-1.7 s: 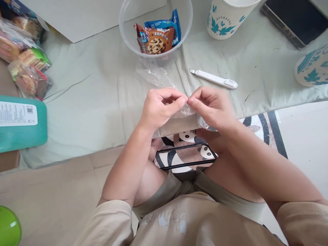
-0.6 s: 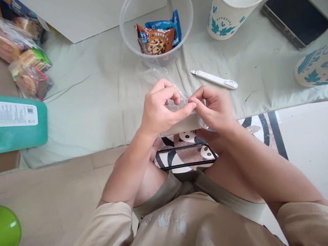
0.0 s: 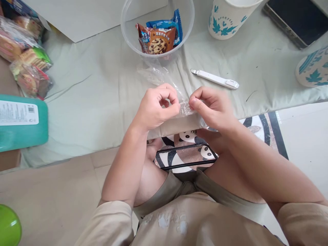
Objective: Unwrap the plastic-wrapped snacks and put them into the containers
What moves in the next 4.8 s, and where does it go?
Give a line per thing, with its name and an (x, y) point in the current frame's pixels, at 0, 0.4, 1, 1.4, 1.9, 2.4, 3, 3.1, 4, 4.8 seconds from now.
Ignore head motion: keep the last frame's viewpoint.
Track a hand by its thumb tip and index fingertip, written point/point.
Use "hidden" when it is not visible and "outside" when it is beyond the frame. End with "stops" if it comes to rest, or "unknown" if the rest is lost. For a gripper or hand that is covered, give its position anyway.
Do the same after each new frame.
clear plastic wrap sheet: (177, 96) (179, 102) (182, 104) (182, 102) (180, 99) (182, 103) (183, 100) (183, 100) (184, 99) (184, 97)
left hand: (177, 106)/(174, 111) (177, 94)/(169, 107) (183, 99)/(179, 107) (185, 93)/(179, 102) (164, 82)/(157, 76) (191, 119)/(190, 109) (176, 93)/(176, 103) (183, 96)/(178, 100) (177, 103)/(179, 108) (180, 111)/(176, 118)
right hand: (185, 102)/(191, 108) (189, 96)/(189, 99) (192, 94)/(192, 93) (192, 94)/(196, 100) (205, 88)/(203, 95) (194, 98)/(193, 100) (194, 92)/(196, 93) (190, 94)/(194, 96) (195, 94)/(197, 94) (192, 96)/(197, 93)

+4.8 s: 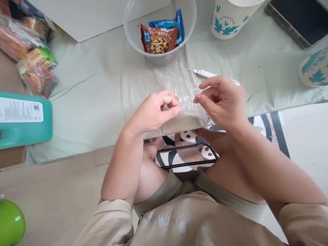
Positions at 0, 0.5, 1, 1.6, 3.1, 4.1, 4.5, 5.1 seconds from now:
clear plastic wrap sheet: (184, 96) (190, 95) (187, 100) (185, 105) (192, 112) (186, 85) (196, 87) (199, 94)
left hand: (180, 110)/(177, 117) (181, 110)/(183, 98) (174, 105)/(177, 106) (177, 108)/(179, 110) (196, 110)/(188, 96) (153, 67)/(159, 84) (186, 102)/(181, 106) (186, 103)/(190, 94)
right hand: (193, 95)/(197, 92) (216, 75)/(216, 72) (199, 100)/(200, 89) (193, 107)/(194, 110) (215, 95)/(205, 64) (203, 78)/(204, 83) (223, 80)/(237, 52) (177, 128)/(181, 85)

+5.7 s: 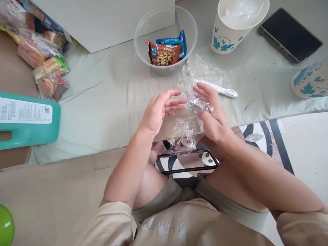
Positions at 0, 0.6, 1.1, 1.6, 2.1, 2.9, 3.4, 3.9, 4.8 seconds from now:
clear plastic wrap sheet: (194, 106) (196, 113) (185, 121) (177, 116) (168, 109) (158, 109) (192, 110) (211, 96) (194, 93)
left hand: (172, 89)/(179, 96) (183, 95)/(177, 91) (175, 92)/(182, 99) (151, 87)/(162, 82) (147, 84)/(162, 76) (137, 81)/(149, 67) (167, 78)/(187, 94) (185, 122)/(184, 113) (176, 103)/(169, 92)
right hand: (198, 114)/(194, 85) (210, 114)/(203, 86) (197, 133)/(178, 109) unknown

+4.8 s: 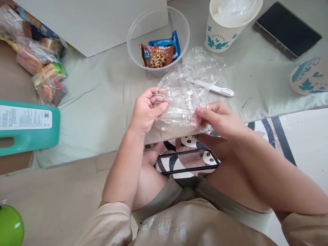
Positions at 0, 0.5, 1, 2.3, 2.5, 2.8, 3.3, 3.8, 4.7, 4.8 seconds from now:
clear plastic wrap sheet: (188, 94) (192, 91) (193, 118) (188, 105) (187, 105) (184, 105) (189, 101) (186, 101) (178, 118) (174, 116)
left hand: (170, 105)/(163, 94) (176, 119)/(168, 91) (172, 89)/(187, 105) (178, 101)/(179, 101) (177, 103)/(175, 101) (163, 87)/(158, 79) (173, 109)/(172, 93) (173, 104)/(169, 94) (162, 89)/(157, 102) (158, 84)/(154, 99)
right hand: (189, 110)/(195, 126) (206, 90)/(211, 100) (203, 105)/(219, 118) (199, 92)/(201, 101) (207, 88)/(201, 87) (199, 100)/(209, 72) (206, 101)/(203, 88) (211, 98)/(208, 91) (201, 95)/(201, 90) (190, 105)/(192, 98)

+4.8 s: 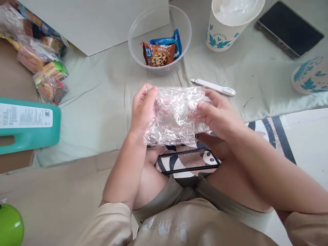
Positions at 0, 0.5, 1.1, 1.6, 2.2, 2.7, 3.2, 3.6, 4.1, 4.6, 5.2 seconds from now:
clear plastic wrap sheet: (175, 115) (178, 108) (179, 112) (182, 109) (192, 106) (189, 109) (185, 101) (184, 98) (182, 106) (185, 104) (189, 101)
left hand: (160, 82)/(155, 97) (160, 92)/(159, 98) (164, 93)/(164, 96) (166, 92)/(163, 97) (181, 100)/(173, 105) (179, 102)/(177, 104) (173, 93)/(168, 98) (172, 101)/(171, 99) (169, 101)/(163, 102) (171, 93)/(166, 89) (183, 91)/(193, 99)
right hand: (191, 103)/(193, 97) (205, 89)/(200, 88) (194, 102)/(202, 93) (200, 95)/(205, 99) (217, 81)/(213, 93) (211, 81)/(212, 85) (196, 96)/(203, 95) (188, 103)/(195, 103) (194, 99)/(202, 102) unknown

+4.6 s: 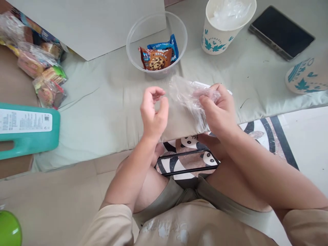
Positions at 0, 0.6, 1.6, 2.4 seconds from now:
clear plastic wrap sheet: (183, 106) (187, 103) (193, 96) outside
left hand: (169, 96)/(164, 92) (181, 93)/(191, 101) (196, 110)/(187, 97) (221, 5)/outside

